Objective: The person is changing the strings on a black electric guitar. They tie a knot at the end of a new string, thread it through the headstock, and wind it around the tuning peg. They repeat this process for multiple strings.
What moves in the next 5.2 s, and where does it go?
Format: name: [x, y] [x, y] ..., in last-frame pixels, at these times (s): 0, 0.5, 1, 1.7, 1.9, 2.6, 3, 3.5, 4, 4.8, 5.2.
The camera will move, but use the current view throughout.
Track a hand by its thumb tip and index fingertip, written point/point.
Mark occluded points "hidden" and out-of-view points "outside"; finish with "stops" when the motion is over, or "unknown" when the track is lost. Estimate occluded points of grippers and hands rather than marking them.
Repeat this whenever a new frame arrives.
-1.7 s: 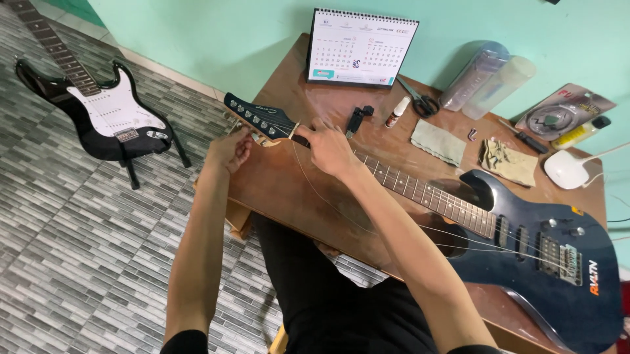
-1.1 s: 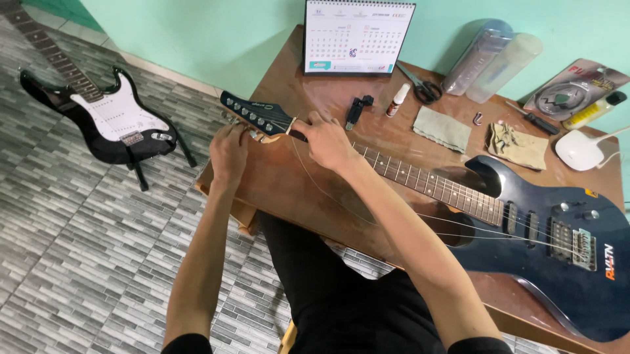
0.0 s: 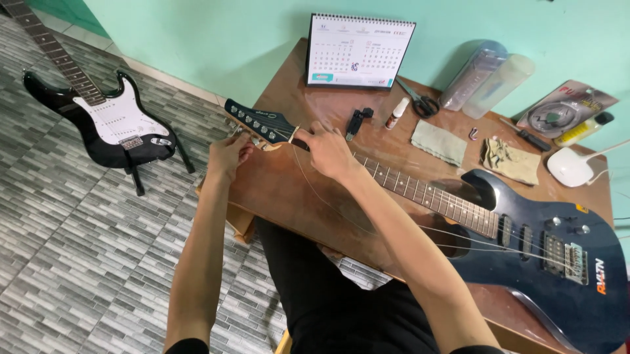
dark blue-black electric guitar: [484, 221] [485, 221] [484, 222] [484, 220] [485, 221] [484, 220] [484, 220] [485, 219] [483, 218] [469, 220] [469, 222]
right hand: [315, 145]/[298, 138] [315, 145]/[299, 139] [316, 145]/[300, 139] [313, 143]/[304, 134] [303, 135]/[306, 133] [299, 131]/[297, 131] [298, 133]/[295, 130] [300, 134]/[296, 132] [286, 128]/[285, 129] [260, 121]/[258, 119] [260, 120]/[257, 119]

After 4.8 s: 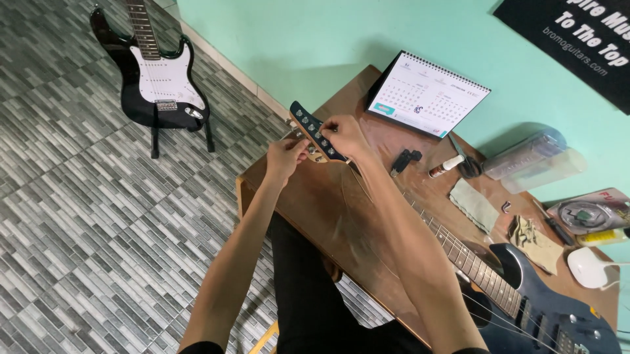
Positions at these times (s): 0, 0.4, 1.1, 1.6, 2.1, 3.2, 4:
right hand: [322, 132]/[320, 129] [322, 131]/[319, 129] [321, 132]/[317, 130] [324, 137]/[319, 131] [341, 146]/[337, 133] [322, 141]/[327, 141] [329, 134]/[332, 137]

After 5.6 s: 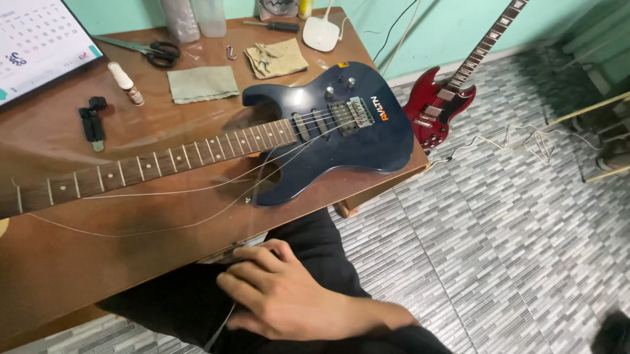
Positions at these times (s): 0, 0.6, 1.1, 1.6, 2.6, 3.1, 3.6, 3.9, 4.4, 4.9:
thin metal guitar string: [242, 254] [278, 254] [262, 266] [251, 269] [228, 277] [252, 274] [241, 281] [247, 280] [245, 280] [238, 268]
left hand: [96, 344]/[95, 323] [302, 300]/[297, 297] [286, 309]/[284, 306] [268, 299]/[258, 306] [260, 318]/[251, 318] [258, 313]/[246, 320] [252, 315]/[238, 322] [265, 313]/[253, 324] [260, 311]/[257, 313] [252, 300]/[253, 301]
right hand: [225, 325]/[220, 278] [301, 310]/[291, 295] [294, 305]/[297, 305] [277, 302]/[278, 300] [281, 317]/[287, 316] [269, 322]/[274, 300] [274, 322]/[273, 321] [285, 296]/[281, 291] [287, 296]/[287, 299] [289, 291]/[280, 296]

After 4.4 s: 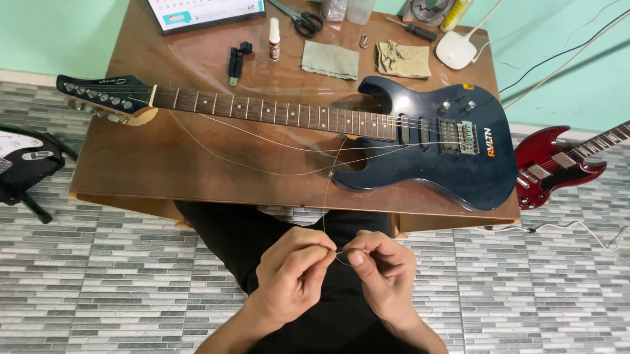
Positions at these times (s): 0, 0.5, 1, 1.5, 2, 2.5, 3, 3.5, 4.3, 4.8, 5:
thin metal guitar string: [324, 222] [320, 212] [318, 212] [326, 218] [324, 222] [335, 221] [317, 225] [321, 219] [315, 210] [320, 211] [321, 214]
left hand: [331, 251]/[327, 252] [326, 240]/[323, 244] [345, 250]/[346, 247] [341, 249]/[342, 241] [346, 258]/[334, 260] [345, 267]/[345, 262] [330, 270]/[328, 266] [327, 254]/[330, 252] [327, 242]/[329, 236] [315, 234]/[319, 235] [323, 247]/[326, 240]
right hand: [352, 253]/[349, 258] [353, 252]/[341, 254] [359, 247]/[355, 252] [352, 252]/[349, 252] [354, 260]/[354, 259] [354, 249]/[347, 244] [339, 255]/[343, 259] [338, 252]/[339, 257] [337, 243]/[334, 245] [326, 243]/[325, 241] [329, 247]/[331, 253]

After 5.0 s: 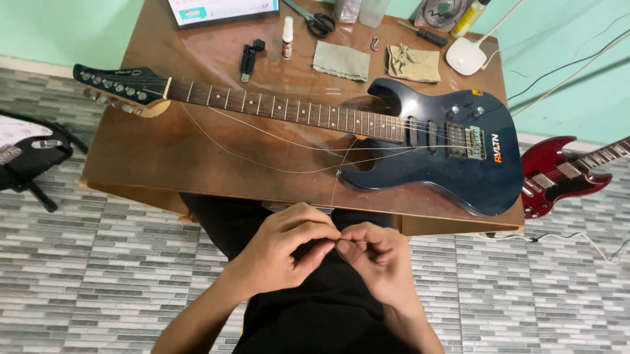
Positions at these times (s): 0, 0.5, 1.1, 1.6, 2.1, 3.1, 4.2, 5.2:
thin metal guitar string: [332, 210] [338, 239] [345, 240] [343, 242] [343, 237] [346, 225] [354, 243] [352, 243]
left hand: [334, 243]/[338, 235] [336, 237]/[335, 239] [338, 238]/[341, 238] [339, 241]/[339, 237] [338, 228]/[339, 228] [341, 239]/[336, 243] [349, 239]/[351, 241] [348, 250]/[348, 242]
right hand: [339, 243]/[340, 249] [346, 241]/[346, 246] [354, 245]/[354, 240] [348, 252]/[349, 246] [349, 247]/[349, 242] [358, 243]/[356, 240] [362, 248]/[363, 245] [360, 247]/[361, 244]

